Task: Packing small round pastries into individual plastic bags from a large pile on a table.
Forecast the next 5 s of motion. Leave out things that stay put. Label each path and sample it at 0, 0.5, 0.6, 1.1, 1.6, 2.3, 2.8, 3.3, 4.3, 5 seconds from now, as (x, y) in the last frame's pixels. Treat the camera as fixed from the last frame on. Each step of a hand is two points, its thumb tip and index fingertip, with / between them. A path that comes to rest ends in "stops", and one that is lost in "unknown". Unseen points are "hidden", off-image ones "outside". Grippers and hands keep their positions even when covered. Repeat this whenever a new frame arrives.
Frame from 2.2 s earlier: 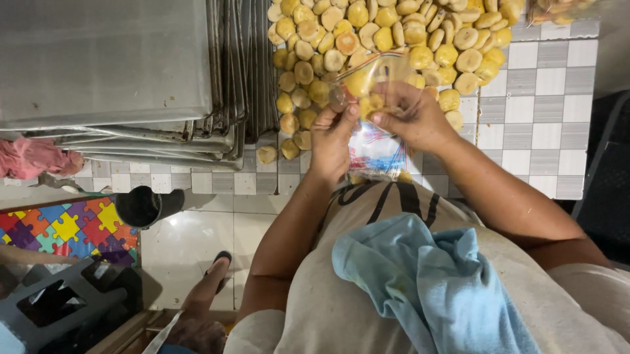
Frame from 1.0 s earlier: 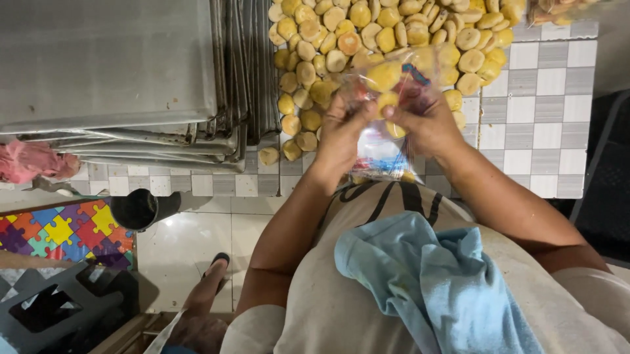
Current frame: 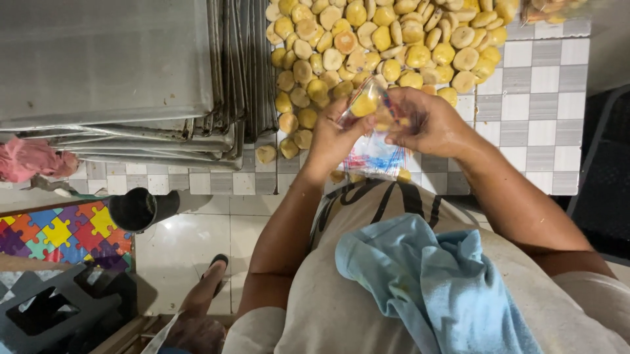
clear printed plastic pastry bag: (372, 106) (379, 106) (377, 109) (395, 103) (393, 109) (396, 108) (391, 112) (385, 114) (386, 127) (378, 135)
round yellow pastry: hidden hidden hidden hidden hidden hidden hidden hidden (444, 71) (393, 97)
left hand: (376, 115)/(369, 106) (385, 125)/(375, 88) (391, 123)/(379, 92) (389, 144)/(374, 99) (389, 135)/(374, 95) (382, 109)/(386, 111) (387, 119)/(382, 113) (390, 139)/(379, 116) (377, 131)/(370, 137) (359, 124)/(372, 120)
right hand: (384, 143)/(382, 99) (386, 134)/(385, 90) (389, 135)/(384, 95) (420, 85)/(414, 95) (391, 132)/(394, 100) (403, 109)/(404, 114) (388, 137)/(392, 104) (386, 139)/(389, 116) (446, 84)/(436, 57) (399, 99)/(404, 94)

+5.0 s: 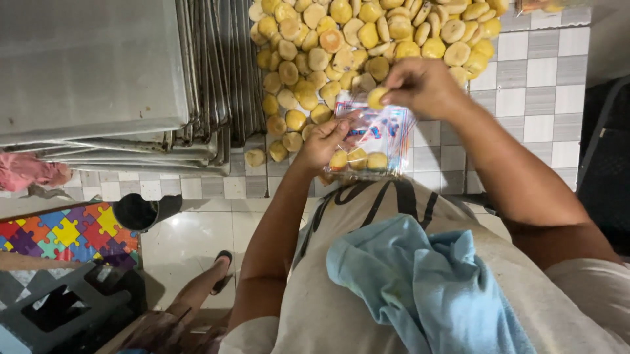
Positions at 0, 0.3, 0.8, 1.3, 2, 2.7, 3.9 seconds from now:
round yellow pastry: (378, 97) (374, 102) (366, 135) (371, 130) (352, 135) (357, 138) hidden
round pale yellow pastry: (458, 76) (458, 76) (458, 76) (463, 77) (369, 131) (374, 132) hidden
left hand: (346, 125)/(360, 120) (349, 129)/(357, 116) (345, 124)/(355, 115) (349, 121)/(363, 111) (343, 114)/(358, 105) (351, 150)/(360, 105) (347, 138)/(346, 131)
right hand: (385, 99)/(390, 94) (382, 100)/(380, 98) (371, 132)/(365, 134) (457, 77)/(473, 73) (368, 86)/(369, 90) (389, 93)/(373, 85) (362, 151)/(366, 130)

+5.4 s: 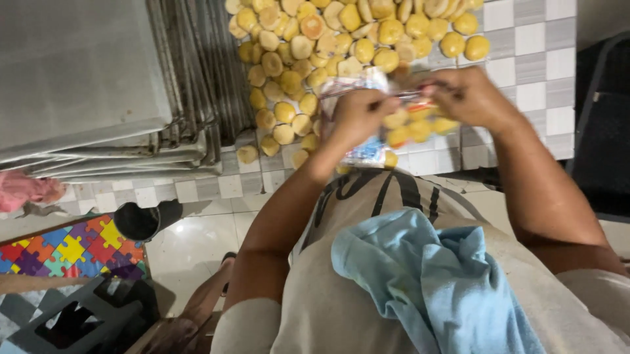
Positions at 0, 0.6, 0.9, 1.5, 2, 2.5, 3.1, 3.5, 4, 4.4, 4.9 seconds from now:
clear printed plastic pastry bag: (418, 113) (546, 43) (554, 17) (531, 18) (513, 27) stops
clear printed plastic pastry bag: hidden (344, 115) (344, 115) (361, 125) (353, 130) (358, 122) stops
round yellow pastry: hidden hidden hidden (449, 84) (449, 84) (447, 79) (365, 96) (365, 100) (372, 100) (373, 108) (369, 113)
round yellow pastry: hidden hidden hidden (451, 47) (451, 47) (451, 47) (451, 47) (451, 47) (452, 50) (360, 101) (349, 120)
left hand: (397, 99)/(397, 109) (523, 36)/(518, 41) (475, 68)/(479, 36) (354, 112)/(339, 89) (345, 107)/(343, 91) (330, 93)/(332, 110) (347, 112)/(344, 113) (333, 101)/(347, 100) (340, 98)/(354, 99) (338, 97)/(349, 93) (334, 96)/(348, 96)
right hand: (426, 92)/(413, 84) (532, 57)/(555, 20) (511, 38)/(528, 3) (470, 38)/outside (354, 97)/(358, 95) (451, 80)/(461, 67) (370, 104)/(361, 81) (373, 104)/(370, 93) (450, 52)/(448, 48) (364, 96)/(351, 91) (425, 74)/(438, 49)

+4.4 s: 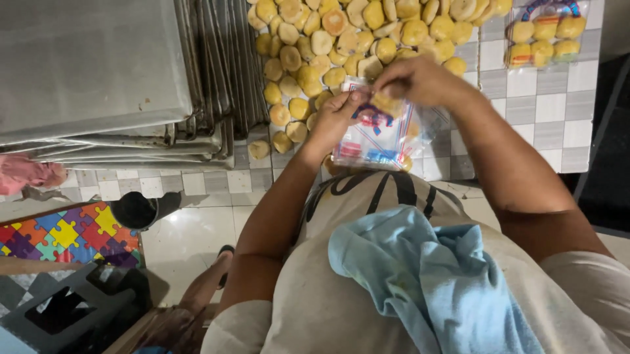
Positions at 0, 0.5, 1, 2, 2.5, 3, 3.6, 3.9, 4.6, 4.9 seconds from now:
clear printed plastic pastry bag: (372, 124) (373, 121) (371, 128) (378, 71) (380, 55) (383, 51) (387, 52) (386, 54) (389, 60) (386, 62)
round yellow pastry: (394, 107) (389, 112) (385, 116) (391, 105) (385, 89) (386, 92) (382, 92) (357, 82) (366, 90) (368, 82)
round yellow pastry: (382, 100) (368, 118) (366, 121) (363, 98) (352, 75) (356, 74) (348, 64) (348, 47) (347, 62) (347, 60)
round yellow pastry: (454, 68) (452, 68) (363, 99) (398, 85) (409, 68) (411, 57) (405, 59) (403, 70) (407, 72) (399, 84)
left hand: (358, 94)/(369, 91) (354, 93)/(367, 94) (353, 92)/(365, 86) (343, 107)/(348, 99) (374, 99)/(376, 95) (395, 116)/(383, 93) (382, 107)/(370, 80) (375, 100)/(369, 89) (365, 105)/(370, 94) (376, 100)/(376, 83)
right hand: (385, 95)/(372, 89) (446, 76)/(461, 51) (367, 104)/(366, 91) (390, 65)/(385, 63) (390, 81)/(373, 52) (394, 74)/(393, 38) (394, 81)/(382, 58) (387, 92)/(383, 65) (389, 93)/(392, 73) (396, 84)/(388, 67)

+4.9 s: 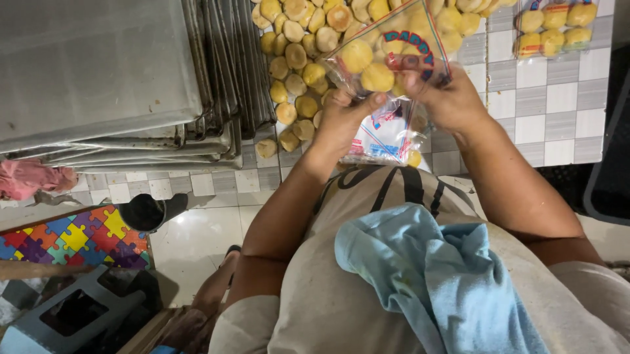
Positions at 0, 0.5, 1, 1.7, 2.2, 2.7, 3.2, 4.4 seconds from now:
clear printed plastic pastry bag: (394, 57) (391, 63) (397, 80) (390, 80) (392, 87) (388, 97) (377, 108) (377, 116)
round yellow pastry: (377, 78) (381, 82) (386, 92) (386, 82) (397, 99) (389, 110) (369, 121) (375, 133)
round yellow pastry: (355, 56) (352, 74) (364, 100) (372, 109) (373, 107) (365, 99) (352, 120) hidden
round yellow pastry: (408, 79) (412, 79) (416, 85) (417, 74) (417, 77) (413, 106) (393, 121) (395, 126)
left hand: (385, 96)/(384, 78) (395, 110)/(391, 93) (396, 111)/(389, 78) (374, 87)/(381, 83) (386, 116)/(377, 95) (379, 111)/(371, 94) (361, 109)/(355, 109) (367, 107)/(368, 119)
right hand: (406, 78)/(396, 62) (387, 96)/(388, 66) (394, 102)/(401, 77) (392, 94)/(393, 64) (394, 92)/(389, 77) (390, 99)/(381, 86) (433, 68)/(432, 52) (457, 77)/(464, 68)

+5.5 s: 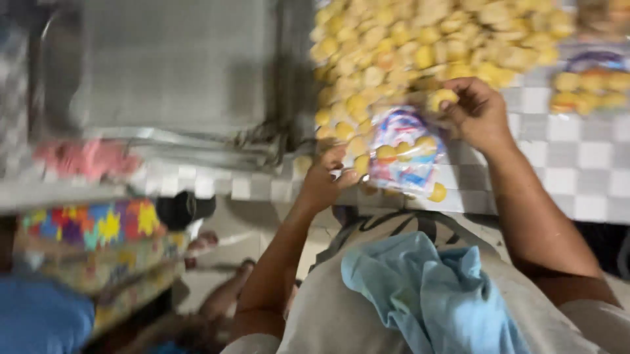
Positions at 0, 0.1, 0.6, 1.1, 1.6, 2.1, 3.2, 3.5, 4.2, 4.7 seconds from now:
clear printed plastic pastry bag: (402, 146) (402, 146) (404, 140) (462, 136) (584, 151) (571, 156) (535, 166) (544, 163) (541, 164) (537, 165)
round yellow pastry: (387, 153) (387, 153) hidden hidden hidden (553, 169) (536, 181) (531, 184) (528, 185) (525, 183)
round yellow pastry: (362, 163) hidden hidden hidden hidden (537, 170) (517, 177) (512, 179) (511, 179) (506, 180)
round yellow pastry: (424, 147) (424, 147) (425, 146) (472, 152) (527, 159) (594, 167) (557, 182) (565, 185) (562, 185) (559, 184)
round yellow pastry: (444, 99) (465, 108) (576, 118) (555, 99) outside outside (542, 166) (547, 166) (544, 165) (540, 164)
round yellow pastry: hidden hidden (558, 52) (558, 52) (558, 52) (558, 52) (558, 52) (531, 55) (583, 125) (585, 119)
left hand: (356, 173)/(343, 150) (368, 157)/(352, 134) (399, 127)/(372, 108) (441, 140)/(446, 139) (560, 141)/(550, 142) (560, 138)/(555, 137) (522, 133)/(524, 136) (538, 144)/(540, 132) (533, 142)/(540, 134) (526, 142)/(533, 136)
right hand: (440, 104)/(445, 86) (462, 112)/(471, 94) (572, 120)/(578, 102) (552, 107)/(564, 88) outside outside (542, 148)/(538, 143) (525, 64)/(522, 57) (578, 123)/(564, 117) (588, 123)/(554, 108)

